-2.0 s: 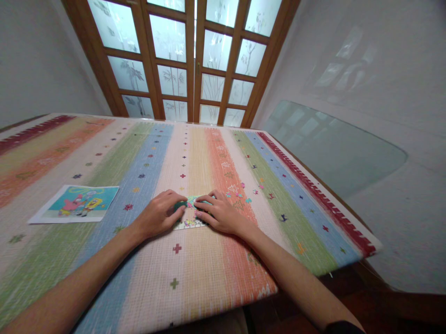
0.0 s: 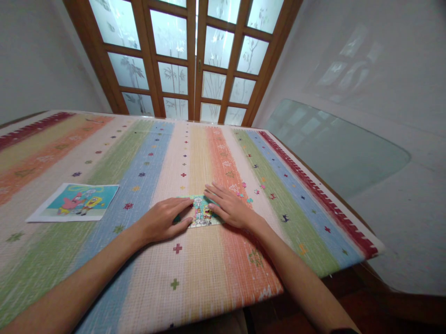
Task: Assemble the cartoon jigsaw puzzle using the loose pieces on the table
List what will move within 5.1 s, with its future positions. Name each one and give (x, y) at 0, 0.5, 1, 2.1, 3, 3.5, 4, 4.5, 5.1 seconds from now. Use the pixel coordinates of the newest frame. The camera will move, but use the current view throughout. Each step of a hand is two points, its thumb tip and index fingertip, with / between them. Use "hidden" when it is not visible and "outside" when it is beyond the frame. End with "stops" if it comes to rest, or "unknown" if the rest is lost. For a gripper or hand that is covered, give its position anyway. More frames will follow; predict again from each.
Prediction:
pale pink puzzle piece: (256, 192) (256, 192) (258, 192) (205, 207) (192, 209) (192, 210) (191, 210) (192, 211) hidden
right hand: (209, 207)/(201, 197) (258, 194)/(257, 192) (258, 194)/(258, 194) (208, 205)/(203, 204) (200, 220)/(193, 218) (199, 219)/(192, 215) (196, 218)/(191, 216) (196, 219)/(191, 216) (217, 195)/(215, 197)

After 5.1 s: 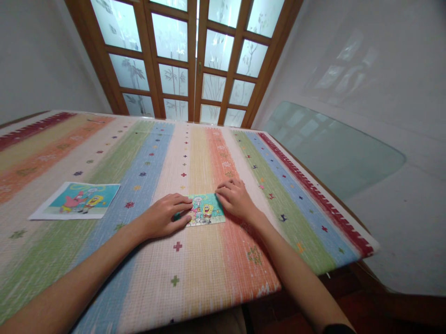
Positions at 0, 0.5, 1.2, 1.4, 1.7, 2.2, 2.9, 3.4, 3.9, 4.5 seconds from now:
bright pink puzzle piece: (244, 185) (244, 185) (241, 189) (235, 186) (243, 185) (241, 190) (242, 191) (218, 201) (204, 211) (193, 213)
right hand: (217, 195)/(215, 197) (245, 187)/(242, 187) (240, 188)/(243, 190) (236, 189)/(234, 186) (245, 187)/(241, 185) (243, 190)/(242, 191) (243, 191)/(245, 192) (220, 200)/(217, 202) (206, 212)/(205, 214) (201, 216)/(194, 216)

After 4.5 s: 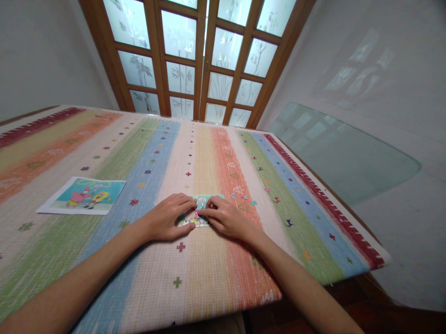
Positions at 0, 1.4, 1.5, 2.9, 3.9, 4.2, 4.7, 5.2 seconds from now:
pink and teal puzzle piece: (245, 197) (245, 197) (245, 197) (245, 197) (235, 193) (233, 198) (240, 194) (244, 196)
left hand: (194, 224)/(199, 212) (194, 225)/(196, 214) (194, 225)/(196, 214) (199, 213)/(198, 210) (186, 204)/(196, 196) (185, 203)/(195, 194) (185, 203)/(195, 196) (185, 204)/(196, 199)
right hand: (205, 217)/(197, 216) (207, 219)/(196, 220) (206, 221)/(196, 221) (247, 184)/(241, 186) (236, 197)/(232, 195) (234, 200)/(235, 199) (243, 201)/(237, 196) (246, 201)/(244, 199)

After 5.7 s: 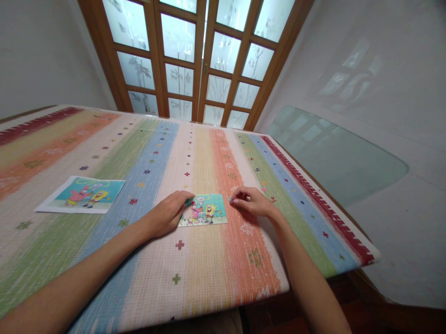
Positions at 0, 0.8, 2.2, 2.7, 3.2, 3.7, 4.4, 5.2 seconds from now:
pink and teal puzzle piece: (231, 201) (207, 212) (194, 209) (192, 209) (191, 207) (191, 207) hidden hidden
left hand: (186, 205)/(195, 201) (185, 205)/(194, 200) (191, 210)/(196, 210) (193, 212)/(195, 210) (189, 206)/(194, 208) (191, 209)/(193, 209) (191, 209)/(194, 210) (186, 206)/(194, 209)
right hand: (232, 203)/(232, 204) (210, 216)/(206, 215) (197, 227)/(195, 214) (200, 220)/(200, 212) (200, 220)/(201, 212) (201, 220)/(201, 213) (252, 201)/(247, 201) (254, 208)/(254, 206)

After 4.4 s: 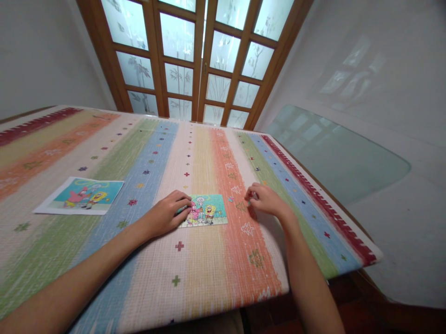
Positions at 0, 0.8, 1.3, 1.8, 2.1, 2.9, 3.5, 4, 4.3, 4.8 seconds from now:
turquoise puzzle piece: (249, 202) (250, 206) (221, 210) (210, 208) (207, 210) (192, 210) (188, 209) (187, 208) (186, 208) (188, 204)
left hand: (191, 209)/(194, 211) (186, 207)/(194, 210) (186, 207)/(193, 209) (186, 207)/(194, 209) (186, 207)/(193, 209) (182, 205)/(192, 206) (184, 212)/(189, 211) (184, 212)/(187, 213) (186, 218)/(188, 214) (183, 221)/(189, 216)
right hand: (252, 201)/(247, 201) (255, 208)/(254, 206) (222, 211)/(221, 211) (216, 209)/(211, 211) (211, 213)/(206, 214) (198, 221)/(194, 217) (193, 228)/(188, 218) (193, 228)/(188, 220) (193, 229)/(186, 218) (193, 230)/(189, 213)

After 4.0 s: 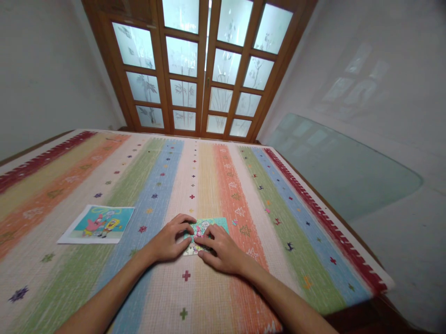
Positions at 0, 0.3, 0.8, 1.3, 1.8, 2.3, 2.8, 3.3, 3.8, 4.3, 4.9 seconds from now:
blue puzzle piece: (235, 223) (235, 223) (235, 223) (235, 223) (235, 223) (234, 222) (234, 222) (213, 230) (205, 230) (193, 234) hidden
left hand: (191, 237)/(194, 237) (192, 243)/(195, 239) (190, 247)/(196, 242) (193, 242)/(195, 242) (192, 242)/(193, 245) (192, 240)/(192, 241) (193, 244)/(191, 243) (193, 241)/(197, 231) (192, 241)/(195, 228) (192, 241)/(198, 234) (189, 234)/(197, 233)
right hand: (199, 254)/(194, 244) (199, 255)/(193, 242) (199, 255)/(196, 238) (199, 254)/(196, 239) (199, 255)/(196, 240) (218, 230)/(215, 228) (234, 222)/(233, 225) (213, 229)/(214, 230) (207, 232)/(204, 232) (195, 245)/(191, 240) (267, 207)/(266, 205)

